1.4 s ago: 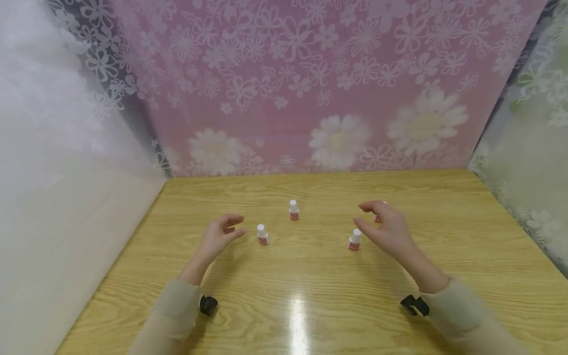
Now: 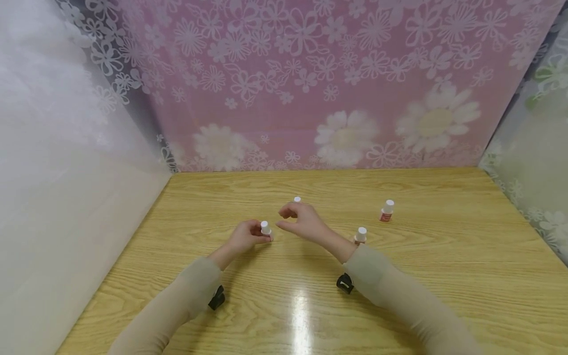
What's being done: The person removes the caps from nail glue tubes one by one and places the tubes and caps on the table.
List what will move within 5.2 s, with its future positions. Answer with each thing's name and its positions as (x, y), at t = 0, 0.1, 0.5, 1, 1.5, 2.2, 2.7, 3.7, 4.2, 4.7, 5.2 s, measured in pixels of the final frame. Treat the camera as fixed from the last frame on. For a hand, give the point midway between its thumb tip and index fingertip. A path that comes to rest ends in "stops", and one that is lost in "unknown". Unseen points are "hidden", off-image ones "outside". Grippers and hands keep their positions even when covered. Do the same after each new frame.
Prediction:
right hand: (283, 219) (280, 220) (271, 224) (269, 227) stops

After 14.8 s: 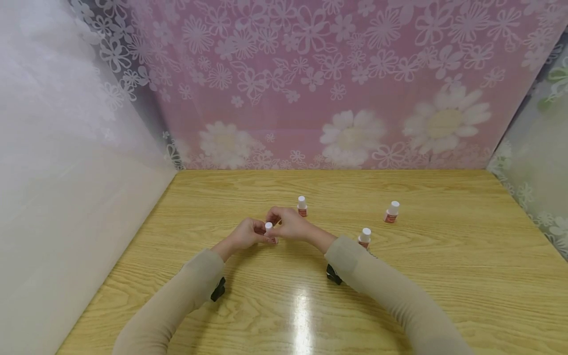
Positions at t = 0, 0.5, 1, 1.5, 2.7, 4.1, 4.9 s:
white nail glue cap with brush: (269, 227) (269, 228) (269, 228) (269, 227) (269, 227) (269, 215) (267, 214)
right hand: (272, 228) (272, 230) (271, 230) (272, 230) (272, 229) (272, 216) (270, 214)

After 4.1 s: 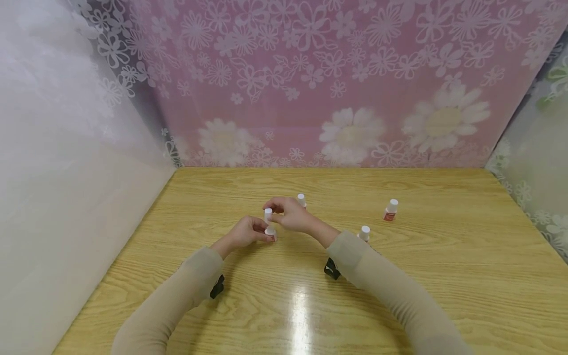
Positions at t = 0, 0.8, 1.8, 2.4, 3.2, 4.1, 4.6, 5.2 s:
white nail glue cap with brush: (268, 213) (267, 212) (269, 211) (277, 205) (280, 200) (283, 198) (283, 199) (283, 212)
right hand: (271, 214) (270, 212) (271, 209) (280, 202) (288, 200) (291, 199) (289, 200) (287, 213)

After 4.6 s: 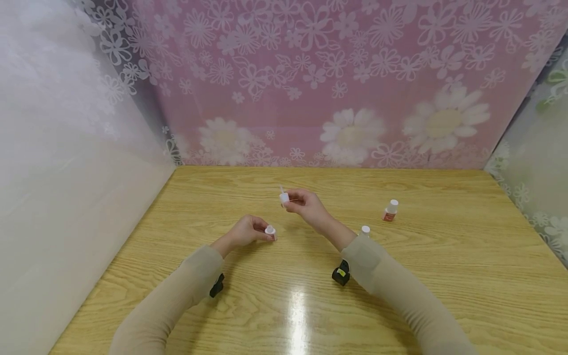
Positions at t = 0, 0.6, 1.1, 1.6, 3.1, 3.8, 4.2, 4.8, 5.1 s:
white nail glue cap with brush: (284, 198) (284, 211) (281, 224) (282, 229) (280, 232) stops
left hand: (279, 235) (279, 236) (279, 234) (277, 233) (275, 231) (274, 205) (278, 196) (286, 192) (287, 192)
right hand: (290, 199) (288, 213) (287, 227) (288, 231) (287, 231) (297, 205) (304, 197) (311, 194) (312, 193)

